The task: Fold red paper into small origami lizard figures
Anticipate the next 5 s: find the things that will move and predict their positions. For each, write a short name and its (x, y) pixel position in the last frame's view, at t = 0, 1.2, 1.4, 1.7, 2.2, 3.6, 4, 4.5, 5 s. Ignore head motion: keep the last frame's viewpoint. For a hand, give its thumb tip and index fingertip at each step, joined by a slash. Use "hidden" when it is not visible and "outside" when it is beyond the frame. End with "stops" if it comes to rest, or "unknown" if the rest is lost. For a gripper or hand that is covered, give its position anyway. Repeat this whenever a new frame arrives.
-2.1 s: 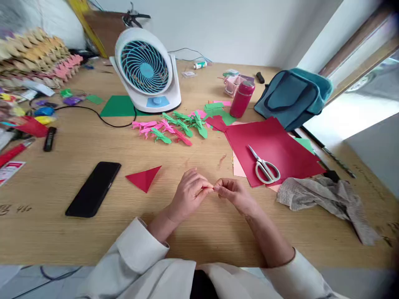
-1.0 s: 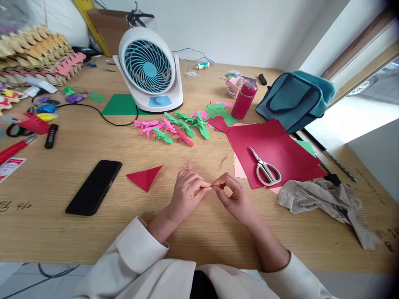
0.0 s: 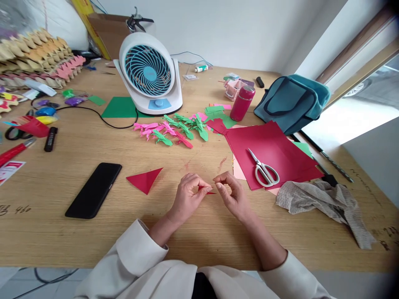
small red origami lizard in progress: (209, 192) (199, 181) (194, 179) (196, 186) (197, 183) (206, 176) stops
left hand: (211, 186)/(208, 191) (196, 182)/(192, 171) (192, 181)/(188, 170) (191, 187)/(195, 177) (195, 184)/(193, 182) (206, 180)/(204, 178) (206, 180)/(203, 168) (206, 180)/(207, 171) (207, 182)/(201, 163)
right hand: (217, 184)/(215, 182) (194, 185)/(199, 188) (189, 185)/(193, 189) (191, 190)/(195, 193) (195, 187)/(200, 186) (205, 178)/(206, 180) stops

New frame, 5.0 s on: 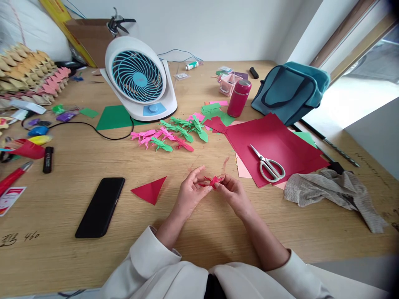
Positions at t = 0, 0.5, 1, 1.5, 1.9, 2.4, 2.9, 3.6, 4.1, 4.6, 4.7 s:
small red origami lizard in progress: (214, 181) (214, 181) (214, 181) (212, 182) (212, 181) (210, 180) (217, 177) (211, 184) (211, 188) (211, 192) (211, 192)
left hand: (213, 186)/(205, 167) (212, 185)/(202, 167) (212, 185)/(204, 169) (212, 185)/(205, 170) (211, 184)/(204, 169) (208, 181)/(200, 167) (211, 188)/(219, 180) (208, 184)/(210, 182) (212, 185)/(212, 185) (212, 185)/(210, 189) (212, 185)/(209, 189)
right hand: (214, 183)/(215, 184) (214, 182)/(218, 184) (214, 183)/(218, 184) (213, 183)/(218, 186) (212, 185)/(216, 184) (215, 182)/(215, 178) (219, 180)/(222, 174) (217, 186)/(217, 175) (209, 189)/(213, 189) (213, 187)/(213, 184) (214, 187)/(213, 185)

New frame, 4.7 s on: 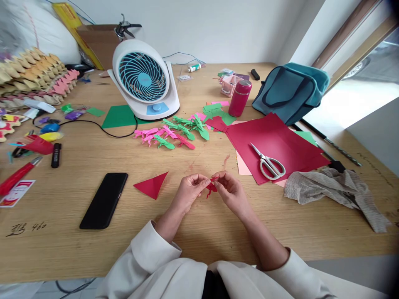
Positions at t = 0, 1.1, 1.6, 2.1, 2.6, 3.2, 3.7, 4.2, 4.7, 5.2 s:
left hand: (212, 180)/(209, 184) (214, 184)/(213, 184) (210, 182)/(211, 182) (211, 183)/(213, 184) (214, 185)/(216, 186) (216, 188)/(217, 188) (216, 188)/(216, 189) stops
right hand: (214, 182)/(213, 180) (216, 183)/(215, 184) (221, 176)/(217, 186) (215, 181)/(216, 187) (216, 181)/(217, 188) (217, 186)/(218, 191) stops

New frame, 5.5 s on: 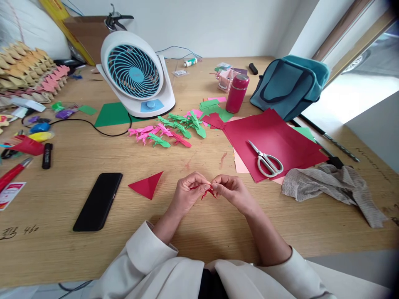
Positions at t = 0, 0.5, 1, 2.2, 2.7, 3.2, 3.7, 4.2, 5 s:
small red origami lizard in progress: (209, 190) (208, 190) (211, 187) (208, 186) (208, 187) (206, 187) (204, 183) (208, 187) (207, 185)
left hand: (211, 185)/(208, 188) (211, 186)/(209, 186) (211, 185)/(211, 188) (206, 182)/(209, 185) (206, 183)/(208, 187) (206, 180)/(206, 183) (196, 172)/(202, 167) (203, 187)/(213, 181) (206, 180)/(207, 179)
right hand: (211, 185)/(213, 192) (210, 185)/(214, 191) (211, 185)/(217, 191) (213, 182)/(212, 185) (214, 181)/(213, 188) (205, 188)/(205, 186) (206, 185)/(208, 187) (210, 186)/(209, 190) (213, 175)/(211, 176)

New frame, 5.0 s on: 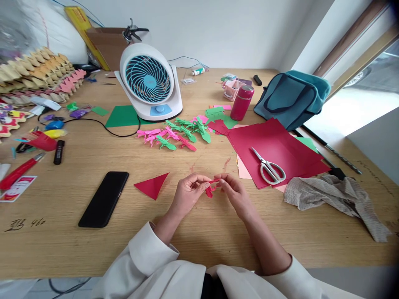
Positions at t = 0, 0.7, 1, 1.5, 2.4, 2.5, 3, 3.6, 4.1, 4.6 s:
left hand: (210, 183)/(211, 183) (211, 187)/(214, 183) (211, 185)/(214, 183) (212, 185)/(211, 184) (212, 187)/(213, 186) (211, 186)/(213, 186) (211, 188)/(217, 189) (214, 189)/(216, 189) (215, 191)/(217, 188) (214, 191)/(214, 184)
right hand: (218, 179)/(215, 179) (211, 188)/(211, 183) (212, 188)/(211, 183) (217, 185)/(213, 185) (216, 186)/(215, 187) (215, 185)/(215, 187) (219, 180)/(217, 190) (216, 187)/(217, 192) stops

